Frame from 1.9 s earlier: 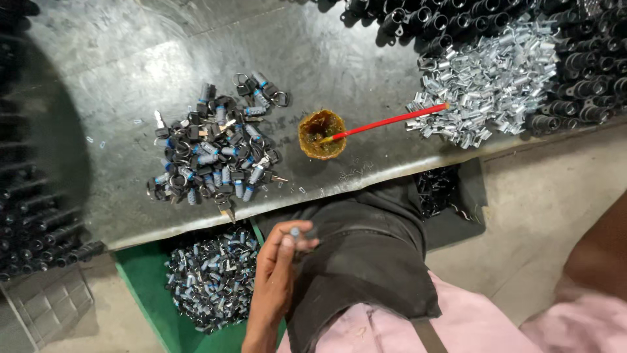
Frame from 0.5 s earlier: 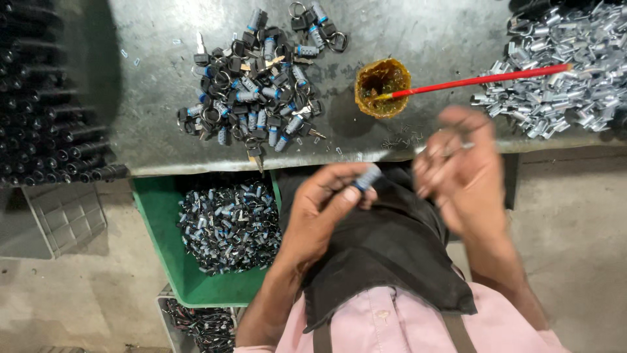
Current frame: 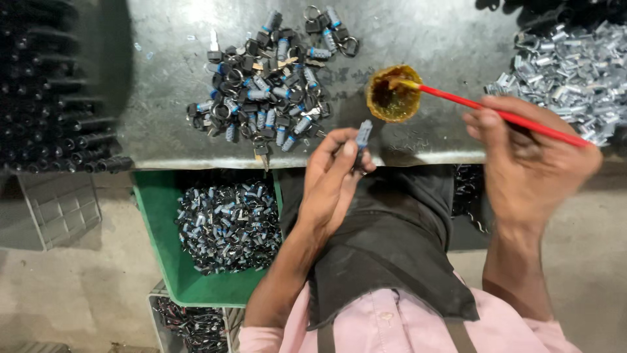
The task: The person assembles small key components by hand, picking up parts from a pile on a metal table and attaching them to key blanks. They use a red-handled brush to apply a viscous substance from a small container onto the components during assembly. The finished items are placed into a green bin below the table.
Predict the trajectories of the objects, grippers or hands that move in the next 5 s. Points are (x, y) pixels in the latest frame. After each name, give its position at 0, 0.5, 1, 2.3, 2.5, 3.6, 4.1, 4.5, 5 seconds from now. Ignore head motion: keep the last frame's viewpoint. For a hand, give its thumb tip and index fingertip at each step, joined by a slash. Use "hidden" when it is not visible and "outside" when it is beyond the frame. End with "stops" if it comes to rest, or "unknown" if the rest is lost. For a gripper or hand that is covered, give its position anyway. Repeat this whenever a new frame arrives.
red-handled brush: (495, 113) (514, 133) (469, 94) stops
grey-blue lock cylinder with keys: (362, 139) (360, 188) hidden hidden hidden hidden hidden hidden hidden
grey-blue lock cylinder with keys: hidden hidden hidden (333, 181) (338, 181) (296, 188) (288, 182) (320, 193) (357, 193)
left hand: (350, 143)/(357, 136) (334, 186)/(343, 167) (320, 10)/(332, 3) (359, 180)/(359, 179) (361, 175)/(363, 174) (266, 173)/(291, 147) (284, 185)/(292, 174) (311, 201)/(320, 188) (343, 198)/(355, 188)
right hand: (488, 100)/(494, 91) (503, 117)/(502, 117) (400, 154)/(399, 131) (371, 186)/(376, 177) (373, 181)/(378, 173) (320, 188)/(321, 177) (308, 186)/(310, 178) (330, 203)/(333, 195) (370, 202)/(373, 191)

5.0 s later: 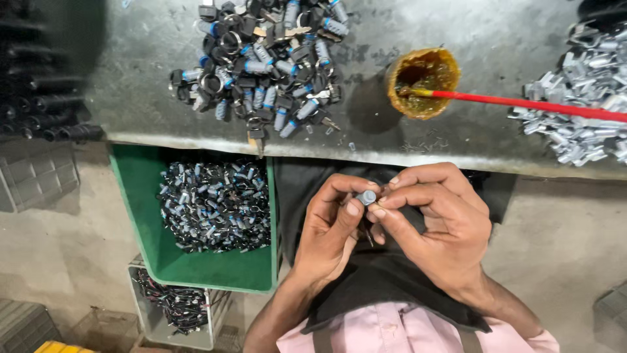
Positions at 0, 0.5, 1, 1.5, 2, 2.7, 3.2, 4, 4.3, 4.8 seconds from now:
red-handled brush: (524, 104) (524, 104) (550, 121) (548, 100) (548, 100) (548, 100) (548, 100) (548, 100) (567, 107) (574, 136)
grey-blue lock cylinder with keys: (368, 199) (371, 190) (388, 122) (291, 239) hidden hidden hidden hidden hidden hidden
grey-blue lock cylinder with keys: (307, 109) (307, 109) (307, 109) (307, 109) (316, 110) (292, 115) (354, 160) (377, 182) (380, 157) (395, 127)
left hand: (351, 204)/(366, 192) (364, 198)/(367, 183) (372, 130)/(383, 123) (289, 224)/(309, 195) (314, 132)/(300, 115) (274, 111)/(299, 104) (350, 170)/(355, 155) (363, 182)/(378, 169) (365, 167)/(368, 152) (375, 131)/(390, 125)
right hand: (382, 212)/(389, 200) (479, 161)/(527, 110) (606, 125)/(603, 121) (445, 169)/(446, 142) (383, 177)/(376, 151) (394, 172)/(405, 170) (383, 174)/(387, 169) (400, 186)/(427, 148) (518, 98)/(527, 87) (570, 127)/(565, 123)

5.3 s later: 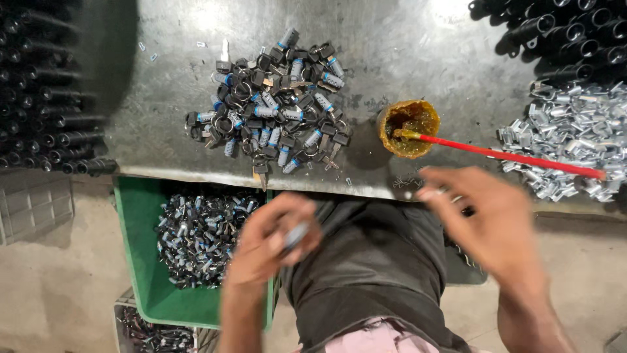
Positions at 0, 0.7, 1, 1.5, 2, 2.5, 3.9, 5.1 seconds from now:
grey-blue lock cylinder with keys: (291, 166) (298, 169) (283, 182) (357, 202) (361, 202) (356, 194) hidden hidden
grey-blue lock cylinder with keys: (312, 138) (312, 138) (312, 138) (312, 138) (312, 138) (312, 138) (312, 138) (327, 184)
left hand: (290, 232)/(316, 208) (302, 176)/(290, 164) (287, 177)/(295, 173) (353, 209)/(359, 192) (351, 210)/(363, 199) (351, 207)/(354, 190) (268, 244)/(273, 232) (322, 191)/(329, 180)
right hand: (427, 193)/(426, 173) (346, 201)/(340, 182) (364, 209)/(365, 201) (378, 211)/(384, 203) (373, 212)/(379, 206) (452, 166)/(478, 139) (431, 193)/(432, 170) (384, 203)/(384, 178)

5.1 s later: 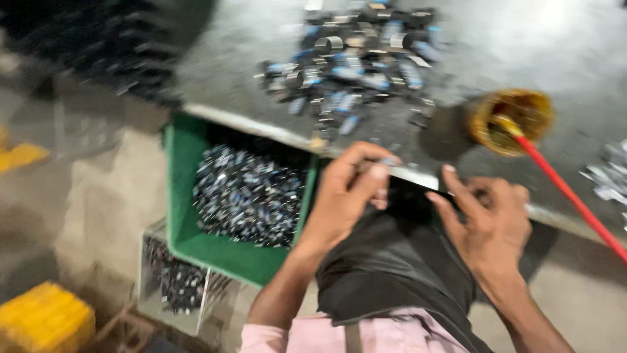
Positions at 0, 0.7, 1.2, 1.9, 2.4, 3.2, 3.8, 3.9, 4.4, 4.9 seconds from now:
red-handled brush: (565, 191) (565, 191) (565, 191) (565, 191) (565, 191) (608, 179) (618, 164) (580, 187) stops
grey-blue lock cylinder with keys: (388, 163) (445, 206) (451, 202) (441, 194) (439, 209) (466, 145) (433, 168) (356, 216) hidden hidden
grey-blue lock cylinder with keys: (348, 125) (348, 125) (348, 125) (348, 125) (348, 125) (348, 125) (348, 125) (348, 125) (379, 127) (432, 193)
left hand: (382, 168)/(390, 159) (441, 215)/(446, 203) (446, 212)/(453, 201) (433, 205)/(443, 192) (430, 206)/(445, 200) (446, 150)/(456, 145) (423, 169)/(440, 151) (358, 209)/(367, 199) (380, 136)/(372, 122) (422, 195)/(434, 185)
right hand: (434, 199)/(444, 173) (486, 207)/(490, 209) (479, 201)/(491, 201) (451, 208)/(464, 205) (462, 218)/(497, 190) outside/(623, 194) (574, 164)/(577, 147) (488, 196)/(496, 171) (446, 191)/(454, 160) (446, 208)/(458, 202)

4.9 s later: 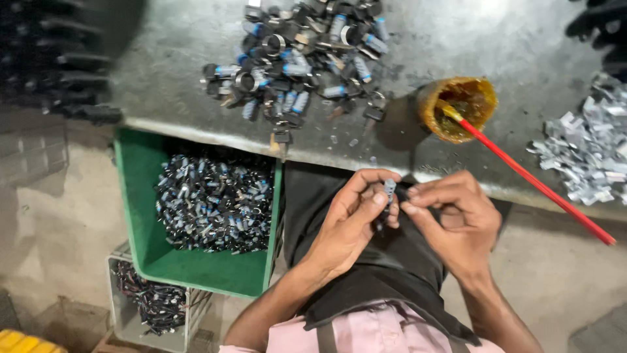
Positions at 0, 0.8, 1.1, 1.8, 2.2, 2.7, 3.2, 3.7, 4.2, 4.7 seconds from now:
red-handled brush: (527, 175) (527, 175) (571, 168) (567, 164) (548, 150) stops
grey-blue lock cylinder with keys: (388, 191) (388, 198) (403, 173) (406, 157) hidden hidden hidden hidden hidden hidden
grey-blue lock cylinder with keys: (334, 91) (334, 91) (334, 91) (334, 91) (334, 91) (301, 128) (358, 186) (346, 182) (384, 191) (390, 197)
left hand: (378, 195)/(389, 182) (377, 204)/(388, 189) (389, 182)/(391, 168) (392, 162)/(410, 147) (317, 139)/(308, 127) (310, 137)/(301, 120) (356, 186)/(368, 189) (350, 190)/(360, 177) (378, 199)/(386, 187) (380, 200)/(396, 191)
right hand: (405, 204)/(415, 197) (444, 201)/(484, 166) (545, 150)/(551, 146) (575, 162)/(572, 153) (451, 180)/(453, 160) (382, 200)/(381, 172) (438, 189)/(445, 167) (386, 188)/(389, 166) (394, 202)/(403, 195) (394, 210)/(409, 199)

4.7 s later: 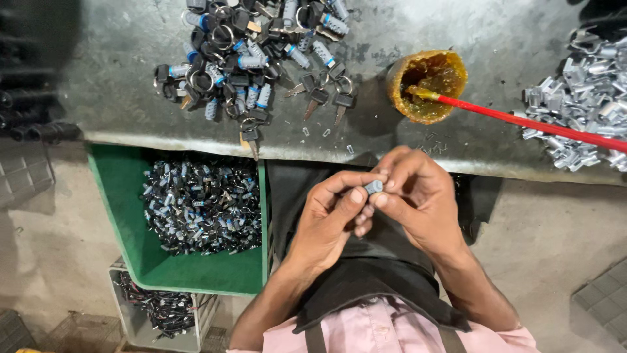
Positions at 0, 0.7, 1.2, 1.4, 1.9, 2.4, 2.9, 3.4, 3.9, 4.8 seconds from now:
red-handled brush: (524, 122) (534, 137) (522, 124) stops
grey-blue lock cylinder with keys: (372, 188) (379, 114) hidden hidden hidden hidden hidden hidden hidden hidden
black-headed keys on ring: (250, 134) (250, 134) (247, 130) (401, 193) (403, 214) hidden hidden hidden hidden hidden
grey-blue lock cylinder with keys: (324, 54) (324, 54) (324, 54) (324, 54) (324, 54) (372, 64) (334, 133) (347, 169) (372, 191) (371, 186)
left hand: (362, 192)/(379, 180) (361, 126)/(373, 120) (306, 182)/(297, 174) (332, 98)/(319, 86) (324, 124)/(309, 120) (351, 88)/(336, 73) (313, 150)/(316, 132) (333, 173)/(338, 160) (363, 187)/(377, 186) (354, 187)/(373, 178)
right hand: (378, 201)/(393, 188) (559, 141)/(552, 140) (483, 145)/(482, 132) (406, 188)/(393, 169) (420, 193)/(388, 184) outside (533, 170)/(539, 140) (451, 173)/(455, 136) (419, 194)/(426, 188) (378, 195)/(388, 188)

